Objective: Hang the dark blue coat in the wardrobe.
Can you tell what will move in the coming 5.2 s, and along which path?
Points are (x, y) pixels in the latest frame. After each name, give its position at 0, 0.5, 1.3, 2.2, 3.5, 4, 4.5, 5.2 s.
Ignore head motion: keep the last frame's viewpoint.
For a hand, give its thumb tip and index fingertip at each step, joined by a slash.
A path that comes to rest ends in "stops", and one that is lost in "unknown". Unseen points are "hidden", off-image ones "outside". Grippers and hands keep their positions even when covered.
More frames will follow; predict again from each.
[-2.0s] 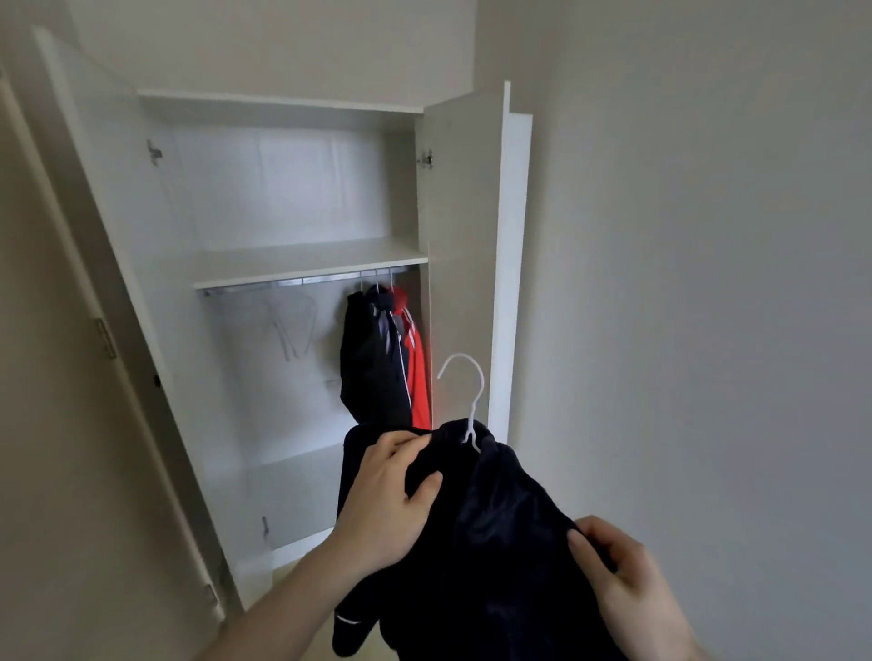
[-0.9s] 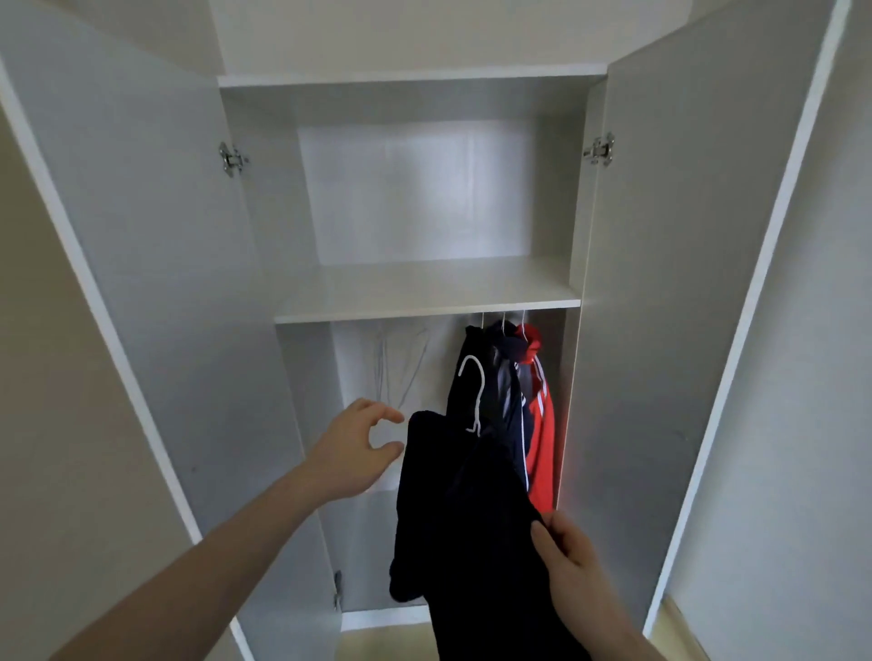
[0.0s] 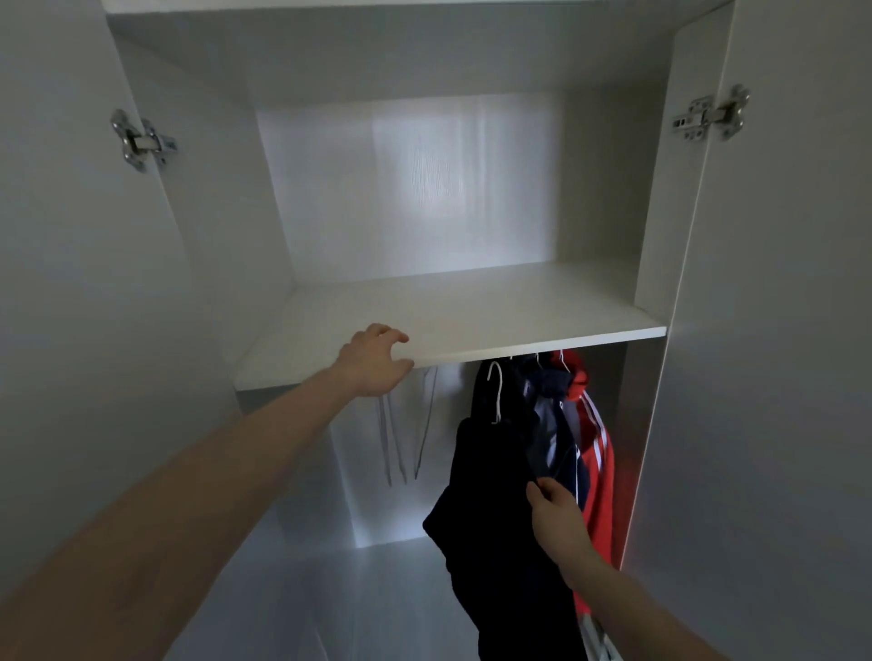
dark blue coat on a hanger: (501, 532) (489, 486) (490, 472) (487, 466) (478, 480) (478, 480) (478, 480) hidden
white wire hanger: (426, 420) (426, 420) (426, 420) (426, 420) (442, 429) (471, 498) outside hidden
left hand: (410, 362)/(403, 338) (409, 347)/(404, 337) (415, 342)/(406, 330) (413, 342)/(404, 330) (411, 343)/(401, 330) (394, 340)/(396, 348) (513, 591)/(531, 550) unknown
right hand: (530, 488)/(528, 509) (504, 430)/(501, 442) (504, 393)/(504, 397) (496, 425)/(492, 403) (450, 448)/(442, 451) (534, 538)/(520, 551) outside unknown

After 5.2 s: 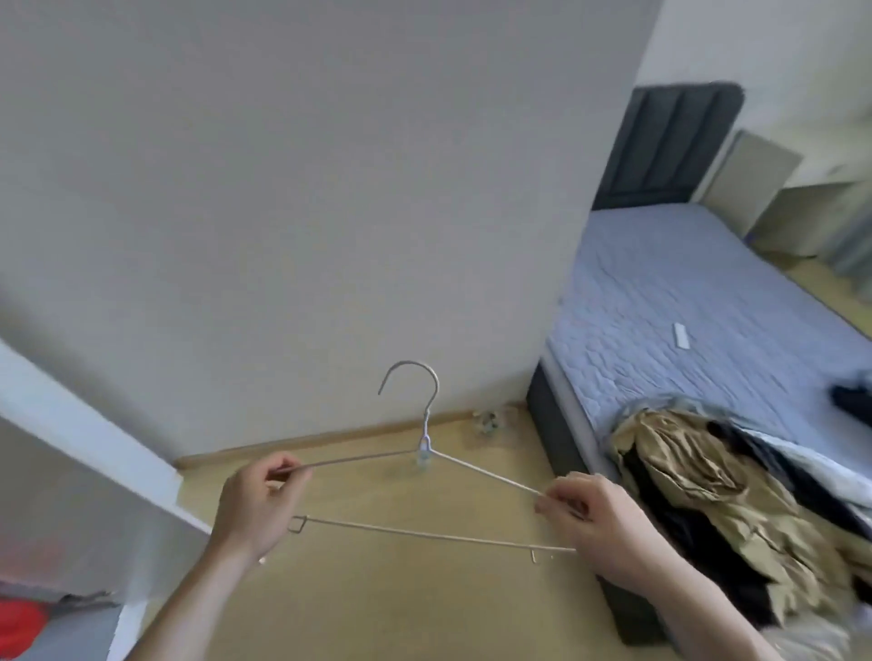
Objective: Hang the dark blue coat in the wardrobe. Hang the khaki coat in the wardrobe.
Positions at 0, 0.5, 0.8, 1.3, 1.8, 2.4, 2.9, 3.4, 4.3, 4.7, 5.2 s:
khaki and black coat: (722, 511) (722, 511) (722, 511) (722, 511) (732, 507) (718, 512) (776, 457) outside (860, 452) (796, 452) (749, 474)
white wire hanger: (425, 484) (792, 525) outside outside outside (864, 462) outside outside outside outside outside
left hand: (310, 473)/(305, 488) (606, 447)/(604, 451) (733, 497)/(746, 493) (745, 469)/(740, 457) (734, 472)/(728, 475) (750, 486)/(735, 475) (789, 369)/(794, 379) outside (867, 381)/(833, 352) outside/(864, 443) (676, 425)/(685, 440)
right hand: (537, 504)/(540, 521) (839, 593)/(833, 603) outside outside outside (868, 523)/outside outside outside outside outside outside

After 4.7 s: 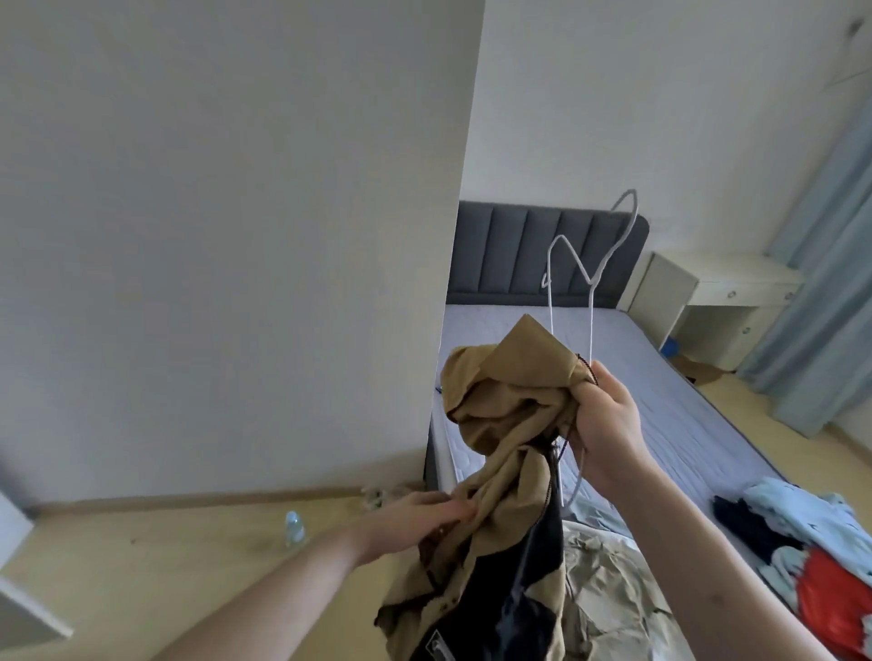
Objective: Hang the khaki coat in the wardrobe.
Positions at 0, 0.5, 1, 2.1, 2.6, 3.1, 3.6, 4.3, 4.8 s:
khaki and black coat: (497, 525) (455, 557) (422, 547) (418, 540) (443, 561) (460, 555) (400, 540) (280, 552) (234, 531)
white wire hanger: (575, 327) (574, 342) (606, 403) (521, 377) (504, 355) (529, 353) (519, 384) (497, 418) (482, 440)
left hand: (483, 504)/(481, 505) (363, 481)/(361, 495) (392, 346)/(380, 375) (414, 383)/(383, 367) (363, 460)/(367, 462) (395, 503)/(395, 474) (342, 357)/(335, 390) (318, 339)/(309, 364) (285, 315)/(251, 338)
right hand: (568, 389)/(555, 385) (561, 404)/(548, 392) (580, 437)/(593, 441) (500, 453)/(537, 448) (489, 427)/(527, 423) (507, 421)/(546, 420) (517, 448)/(556, 446) (563, 445)/(550, 480) (555, 463)/(555, 503)

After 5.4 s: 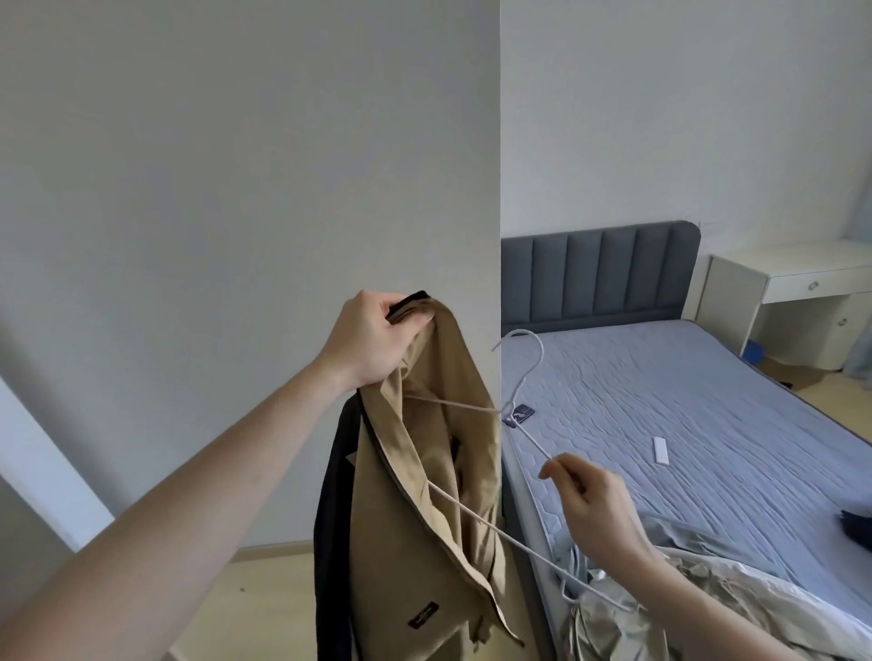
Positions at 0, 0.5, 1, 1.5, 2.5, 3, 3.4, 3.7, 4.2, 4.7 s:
khaki and black coat: (409, 504) (492, 512) (513, 496) (464, 490) (469, 475) (511, 454) (510, 464) (487, 465) (509, 461) (495, 454)
white wire hanger: (504, 450) (573, 462) (591, 438) (575, 403) (463, 403) (472, 261) (518, 276) (510, 296) (485, 307) (427, 327)
left hand: (427, 310)/(389, 335) (482, 486)/(493, 462) (509, 360)/(500, 342) (488, 338)/(461, 344) (390, 359)/(377, 370) (418, 314)/(405, 342) (438, 313)/(424, 332) (432, 323)/(416, 340) (435, 346)/(422, 357) (420, 371)/(380, 350)
right hand: (553, 465)/(544, 485) (599, 454)/(601, 496) (624, 433)/(630, 482) (677, 523)/(652, 523) (634, 333)/(642, 339) (468, 418)/(497, 414) (533, 427)/(521, 405) (604, 377)/(599, 357) (575, 364)/(576, 382) (522, 367)/(528, 380)

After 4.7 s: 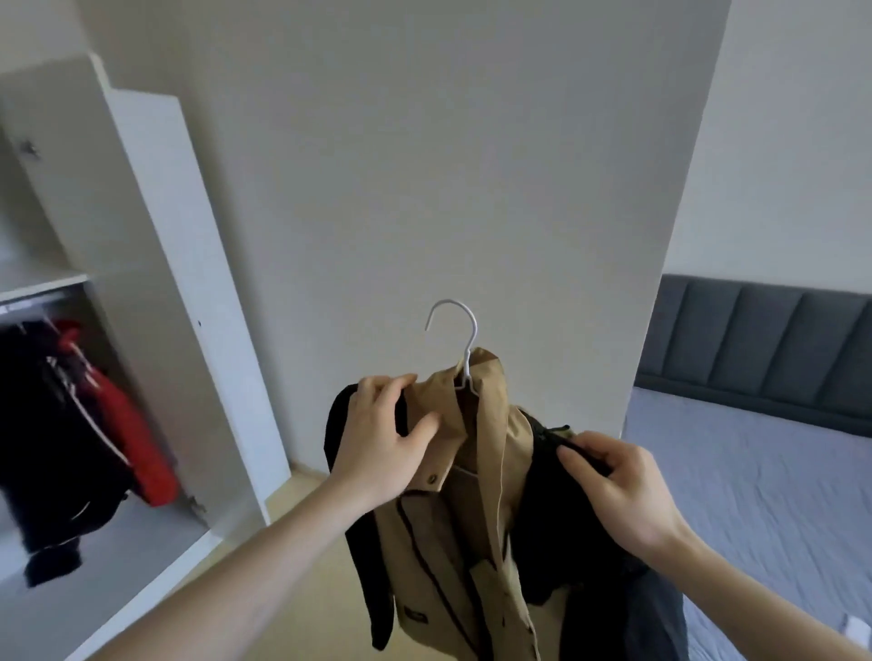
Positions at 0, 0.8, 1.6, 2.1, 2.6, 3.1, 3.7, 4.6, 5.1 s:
dark blue coat on a hanger: (34, 443) (34, 443) (34, 443) (34, 443) (34, 443) outside outside (14, 397) (13, 399)
khaki and black coat: (484, 532) (104, 474) outside outside outside outside outside outside outside
white wire hanger: (466, 368) (170, 352) outside outside outside outside outside outside outside
left hand: (436, 412)/(418, 375) (164, 431)/(129, 423) (9, 398)/(20, 423) outside outside outside outside outside outside
right hand: (561, 450)/(563, 468) (266, 416)/(262, 428) (12, 428)/outside outside (34, 380)/(8, 375) outside outside (12, 387)/(9, 394) (14, 384)/(6, 391)

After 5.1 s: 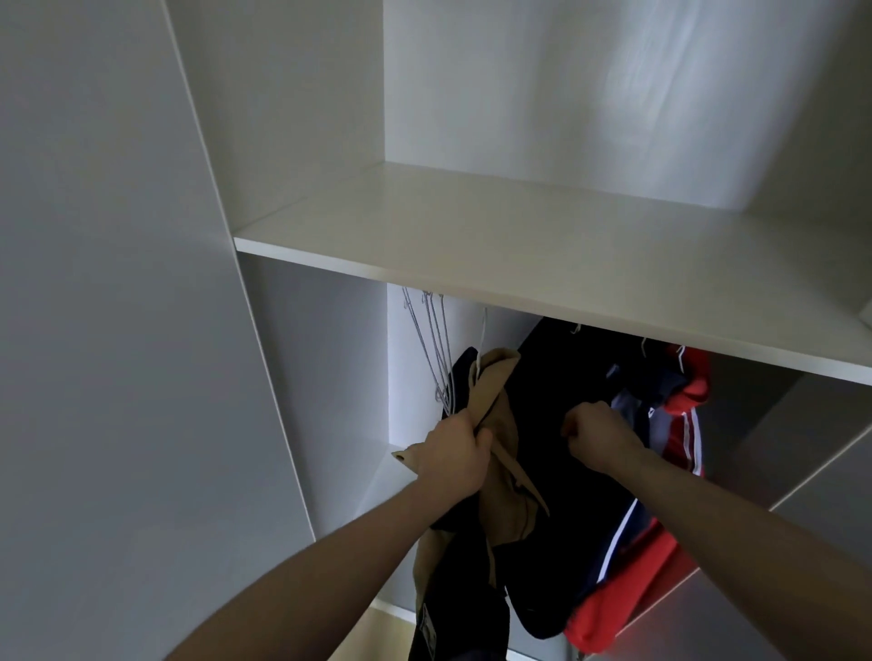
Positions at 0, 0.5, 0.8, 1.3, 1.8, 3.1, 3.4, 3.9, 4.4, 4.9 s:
dark blue coat on a hanger: (559, 477) (555, 471) (554, 468) (559, 457) (560, 454) (534, 428) stops
khaki and black coat: (474, 511) (472, 465) (476, 441) (487, 426) (495, 421) (413, 382) stops
white wire hanger: (480, 357) (490, 320) hidden hidden hidden hidden hidden hidden hidden hidden
white wire hanger: (443, 348) (443, 348) (443, 348) (443, 348) (443, 348) (443, 348) (400, 347) (393, 344) (420, 348) (441, 348)
bunch of white wire hangers: (428, 348) (428, 348) (428, 348) (428, 348) (428, 348) (390, 346) (400, 354) (393, 347) (393, 344) (402, 342)
left hand: (479, 424)/(471, 439) (493, 372)/(484, 390) (507, 362)/(499, 378) (529, 343)/(520, 358) (530, 362)/(517, 355) (362, 362)/(362, 364) (379, 382)/(382, 386) (372, 381)/(375, 383) (360, 376)/(366, 375) (367, 388)/(373, 379)
right hand: (579, 442)/(564, 438) (574, 438)/(556, 430) (570, 435)/(551, 429) (572, 438)/(552, 430) (573, 439)/(555, 432) (415, 387)/(418, 377) (401, 362)/(400, 364) (387, 367)/(388, 370) (435, 374)/(428, 372) (463, 374)/(454, 371)

